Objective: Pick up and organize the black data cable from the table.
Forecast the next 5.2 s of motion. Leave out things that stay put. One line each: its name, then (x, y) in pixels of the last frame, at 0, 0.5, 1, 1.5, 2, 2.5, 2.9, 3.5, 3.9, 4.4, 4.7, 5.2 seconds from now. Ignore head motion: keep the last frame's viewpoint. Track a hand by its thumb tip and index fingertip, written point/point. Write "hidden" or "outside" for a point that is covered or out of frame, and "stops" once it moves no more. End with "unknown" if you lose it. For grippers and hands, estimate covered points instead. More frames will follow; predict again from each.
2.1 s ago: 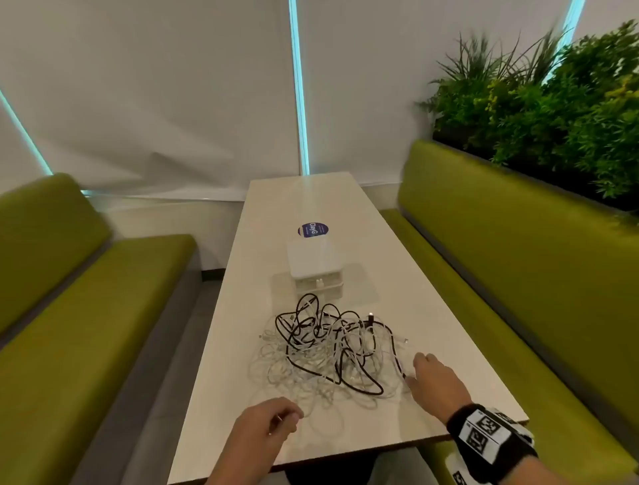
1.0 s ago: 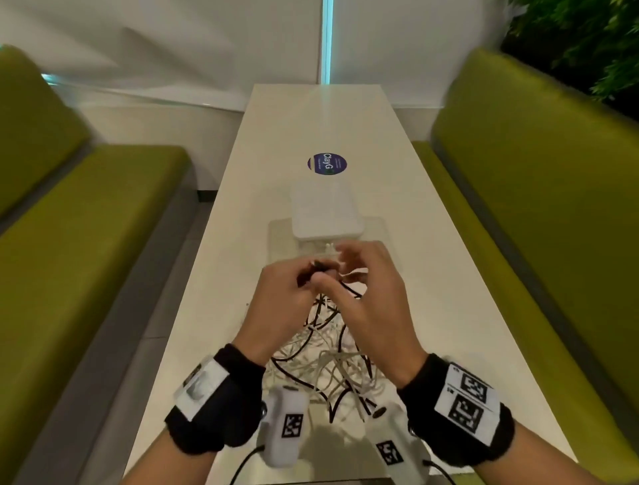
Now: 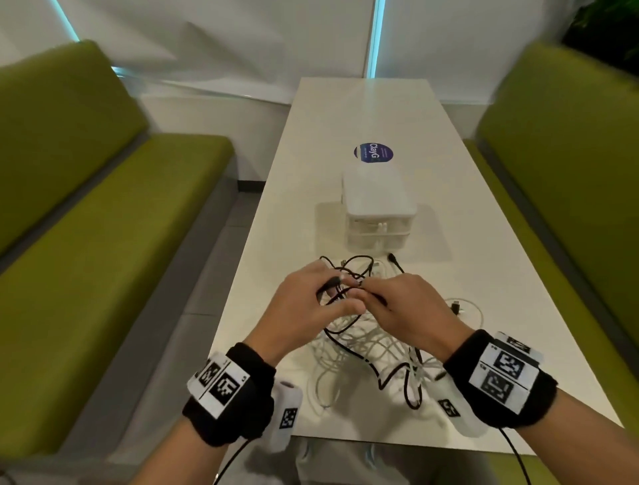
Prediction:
black data cables: (354, 315) (349, 299) (346, 295) (358, 303) (330, 292) (339, 288) (369, 292) (340, 288) (330, 289) (328, 286) (334, 285) (360, 287)
left hand: (363, 302)/(354, 291) (311, 262)/(310, 285) (274, 252)/(285, 236) (344, 304)/(345, 309) (305, 256)/(302, 280) (255, 269)/(260, 288) (353, 279)/(370, 253) (304, 264)/(313, 274) (274, 261)/(287, 274) (242, 248)/(253, 263) (258, 223)/(265, 207) (357, 296)/(361, 305)
right hand: (356, 293)/(367, 305) (364, 300)/(394, 322) (358, 296)/(395, 319) (347, 313)/(372, 315) (351, 292)/(382, 314) (381, 303)/(381, 299) (370, 299)/(380, 307) (374, 300)/(380, 302) (372, 300)/(387, 313) (383, 300)/(388, 311) (380, 300)/(392, 317) (382, 305)/(387, 314)

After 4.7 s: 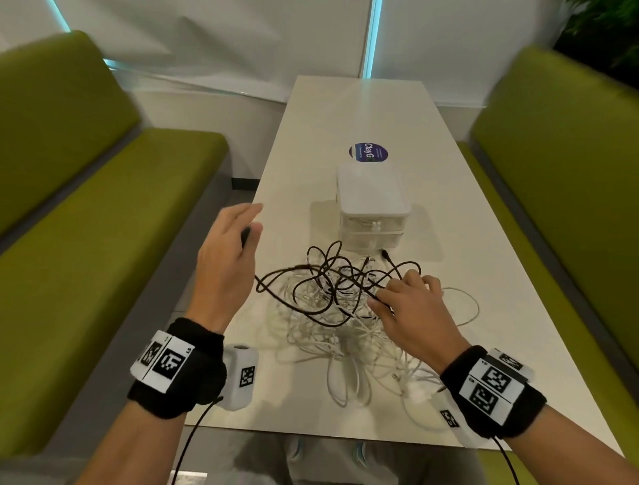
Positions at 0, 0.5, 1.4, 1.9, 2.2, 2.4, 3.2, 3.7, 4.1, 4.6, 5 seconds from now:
black data cables: (327, 283) (354, 285) (330, 288) (327, 278) (330, 277) (344, 283) (322, 280) (341, 280) (307, 282) (323, 293) (278, 288)
left hand: (252, 220)/(260, 204) (350, 294)/(354, 303) (245, 237)/(258, 244) (359, 295)/(362, 294) (358, 287)/(357, 286) (340, 272)/(349, 281) (359, 305)/(369, 300) (340, 259)/(341, 272) (361, 298)/(366, 294) (295, 272)/(303, 292) (259, 259)/(265, 283)
right hand: (373, 298)/(384, 316) (375, 303)/(380, 313) (374, 293)/(391, 316) (375, 298)/(375, 309) (361, 295)/(366, 300) (367, 293)/(373, 307) (376, 306)/(378, 316) (379, 299)/(394, 325) (374, 304)/(382, 321) (370, 299)/(373, 312) (337, 296)/(349, 296)

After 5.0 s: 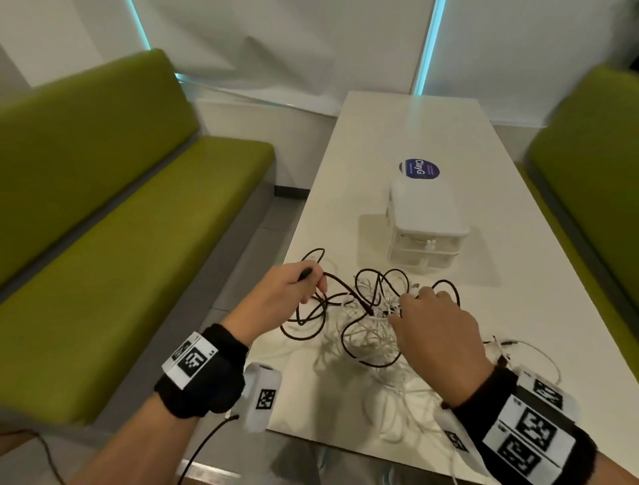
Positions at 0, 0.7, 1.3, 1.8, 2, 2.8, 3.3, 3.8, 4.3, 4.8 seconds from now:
black data cables: (334, 298) (303, 298) (290, 304) (208, 283) (221, 296) (334, 307) (392, 304) (385, 315) (387, 316) (389, 308)
tangle of white cables: (384, 355) (384, 355) (384, 355) (384, 355) (384, 355) (384, 355) (384, 355) (415, 362) (416, 363) (434, 366)
left hand: (318, 268)/(322, 292) (289, 309)/(285, 304) (283, 314)/(275, 322) (183, 287)/(189, 285) (182, 292)/(192, 286) (337, 278)/(331, 313) (392, 276)/(373, 305) (371, 307)/(359, 325) (368, 310)/(359, 325) (365, 307)/(354, 322)
right hand: (391, 313)/(403, 314) (321, 310)/(324, 312) (303, 306)/(312, 304) (233, 289)/(242, 296) (243, 304)/(234, 295) (354, 286)/(348, 290) (405, 320)/(399, 321) (404, 303)/(401, 306) (413, 315)/(410, 313) (427, 289)/(426, 291)

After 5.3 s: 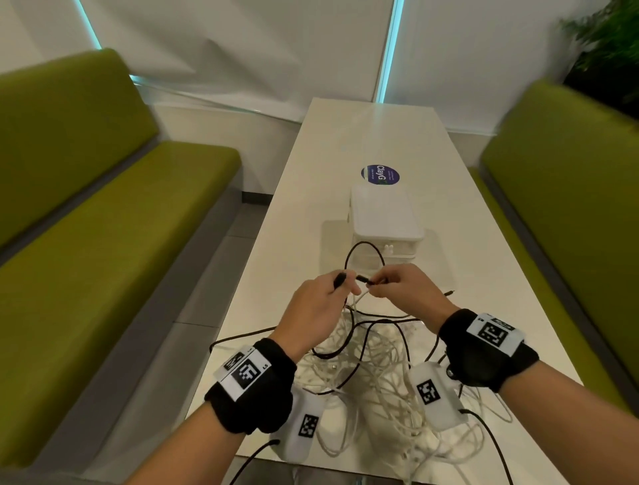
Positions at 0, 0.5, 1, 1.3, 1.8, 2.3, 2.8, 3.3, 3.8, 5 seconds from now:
black data cables: (354, 300) (356, 299) (352, 301) (343, 304) (345, 307) (358, 317) (353, 312) (354, 277) (357, 305) (351, 279)
left hand: (352, 268)/(359, 295) (379, 263)/(360, 297) (351, 250)/(361, 272) (325, 238)/(341, 275) (321, 227)/(331, 266) (351, 281)/(359, 282) (358, 267)/(345, 304) (315, 219)/(324, 246) (336, 277)/(357, 254) (304, 261)/(313, 258)
right hand: (369, 286)/(368, 290) (358, 281)/(352, 270) (385, 304)/(351, 270) (393, 311)/(389, 293) (358, 292)/(369, 294) (351, 307)/(364, 308) (346, 316)/(349, 312) (368, 272)/(362, 269) (379, 297)/(387, 307) (367, 285)/(372, 292)

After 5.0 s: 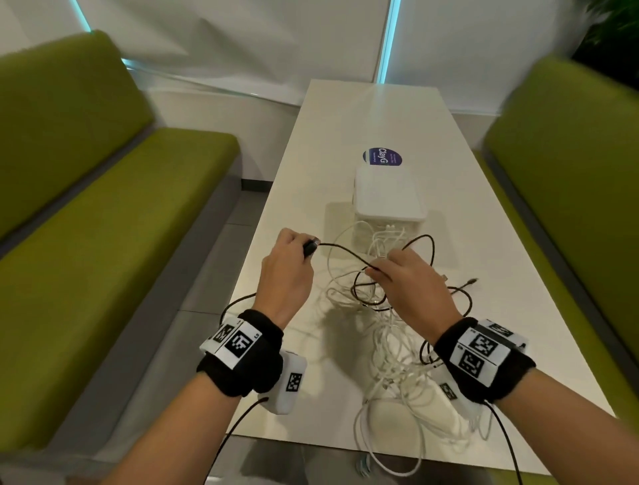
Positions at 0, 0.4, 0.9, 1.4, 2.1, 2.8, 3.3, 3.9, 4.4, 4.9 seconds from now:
black data cables: (354, 262) (359, 293) (366, 281) (353, 278) (369, 304) (372, 283) (342, 264) (341, 268) (355, 289) (349, 299)
tangle of white cables: (394, 345) (397, 347) (398, 347) (390, 346) (396, 357) (397, 359) (393, 351) (391, 358) (398, 355) (400, 356)
left hand: (307, 245)/(316, 242) (345, 283)/(368, 269) (345, 267)/(358, 277) (318, 254)/(328, 252) (359, 286)/(349, 301) (342, 274)/(367, 242) (304, 237)/(318, 236) (323, 249)/(340, 227) (347, 282)/(350, 287) (349, 288)/(352, 291)
right hand: (370, 269)/(376, 275) (368, 295)/(370, 297) (365, 281)/(369, 279) (374, 271)/(372, 281) (381, 302)/(375, 304) (378, 278)/(377, 287) (387, 292)/(375, 288) (368, 281)/(378, 299) (358, 286)/(367, 299) (350, 282)/(347, 291)

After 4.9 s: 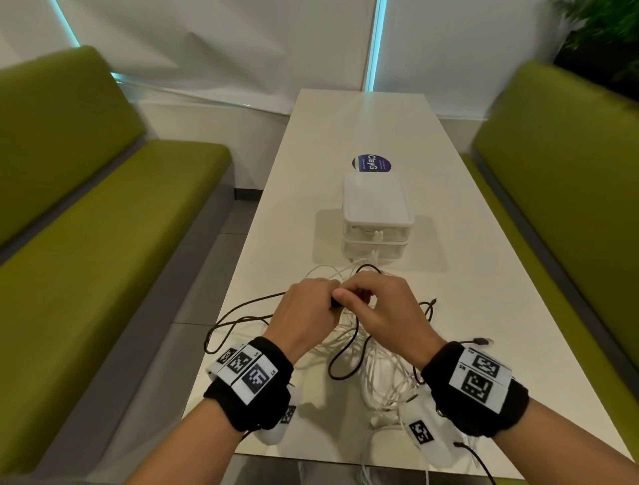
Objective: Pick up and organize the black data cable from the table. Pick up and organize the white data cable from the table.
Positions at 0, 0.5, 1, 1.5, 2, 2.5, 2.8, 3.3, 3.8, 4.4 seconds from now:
black data cables: (337, 308) (336, 283) (325, 295) (333, 297) (332, 292) (326, 284) (308, 286) (215, 298) (173, 288) (280, 280)
tangle of white cables: (381, 368) (376, 363) (380, 368) (383, 369) (382, 369) (379, 368) (368, 362) (344, 357) (346, 355) (361, 347)
left hand: (337, 297)/(342, 300) (319, 248)/(316, 266) (317, 272)/(334, 255) (332, 291)/(339, 302) (322, 283)/(342, 252) (303, 271)/(315, 286) (282, 267)/(291, 287) (191, 251)/(200, 260) (170, 259)/(180, 264) (293, 260)/(298, 284)
right hand: (337, 291)/(334, 301) (356, 306)/(366, 313) (357, 299)/(362, 303) (359, 298)/(365, 309) (354, 295)/(361, 301) (359, 298)/(375, 314) (351, 299)/(352, 298) (322, 285)/(326, 283) (338, 266)/(339, 275) (352, 256)/(355, 254)

